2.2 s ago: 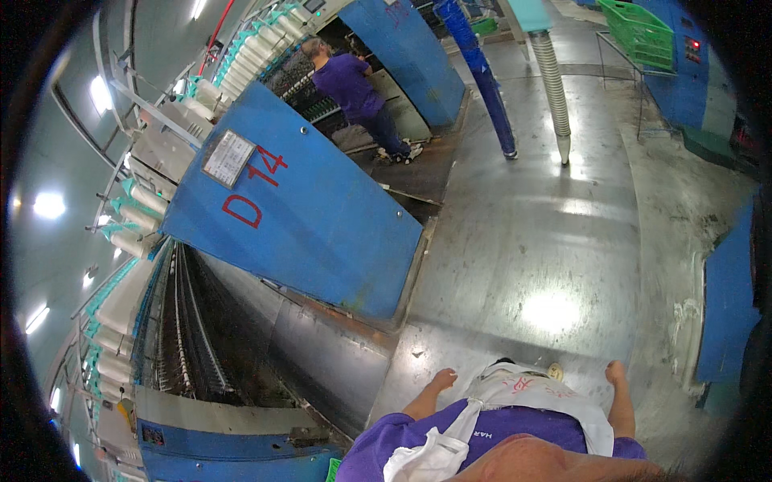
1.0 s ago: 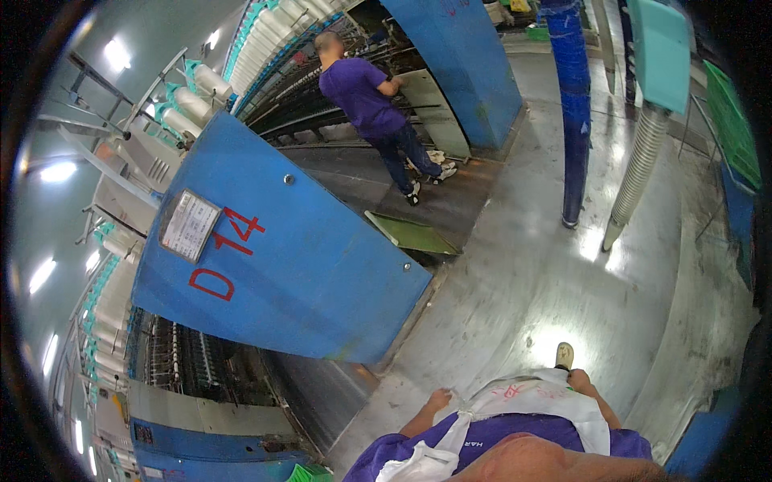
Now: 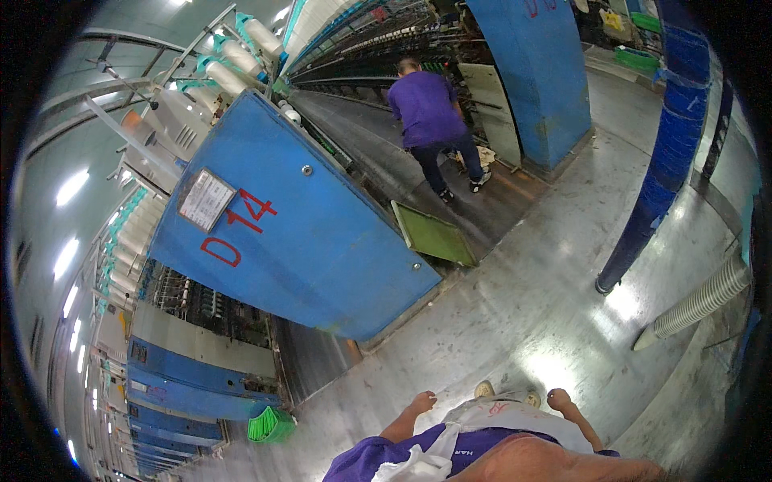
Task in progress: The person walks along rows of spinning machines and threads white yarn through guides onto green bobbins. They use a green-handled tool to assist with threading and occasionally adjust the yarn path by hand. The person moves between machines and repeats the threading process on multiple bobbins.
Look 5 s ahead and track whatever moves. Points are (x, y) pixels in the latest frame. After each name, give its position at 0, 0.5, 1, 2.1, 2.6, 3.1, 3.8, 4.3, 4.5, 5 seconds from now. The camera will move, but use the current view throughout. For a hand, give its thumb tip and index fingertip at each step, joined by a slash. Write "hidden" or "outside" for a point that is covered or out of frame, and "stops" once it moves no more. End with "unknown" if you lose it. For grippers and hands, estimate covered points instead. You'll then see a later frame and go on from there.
left hand: (437, 400)/(437, 394) (426, 434)/(429, 427) (403, 462)/(404, 458) outside outside outside outside outside outside outside
right hand: (549, 400)/(548, 400) (579, 391)/(580, 391) (507, 399)/(509, 398) (334, 390)/(337, 388) (300, 425)/(303, 424) (270, 436)/(272, 435) (244, 464)/(246, 464) (234, 470)/(237, 470) (225, 476)/(227, 476) (222, 481)/(223, 480)

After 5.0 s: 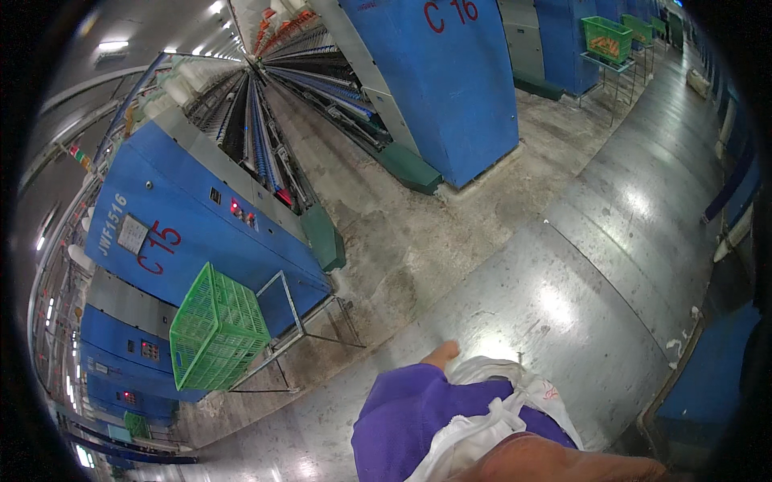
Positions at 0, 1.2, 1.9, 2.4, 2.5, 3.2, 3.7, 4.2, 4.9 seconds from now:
left hand: (458, 354)/(455, 351) (595, 190)/(590, 193) (635, 134)/(635, 133) (632, 113)/(631, 110) (633, 107)/(633, 104) (651, 101)/(650, 101) (655, 90)/(655, 91) (668, 89)/(667, 91) (694, 59)/(695, 59)
right hand: (557, 428)/(557, 430) (664, 262)/(662, 265) (682, 171)/(681, 174) (681, 172)/(679, 176) (681, 169)/(681, 172) (701, 139)/(700, 141) (690, 124)/(689, 126) (696, 116)/(696, 118) (698, 106)/(697, 108)

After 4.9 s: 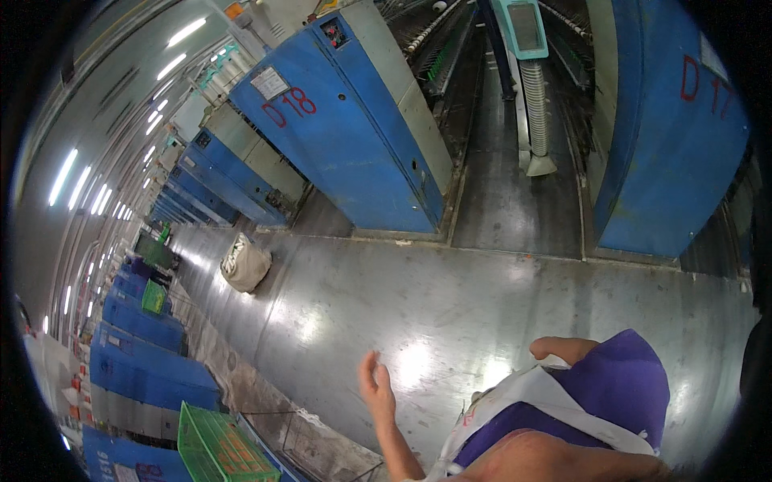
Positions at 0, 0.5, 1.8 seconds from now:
left hand: (383, 366)/(373, 354) (261, 426)/(270, 424) (480, 445)/outside
right hand: (539, 356)/(539, 356) (527, 344)/(527, 344) (527, 292)/(530, 292)

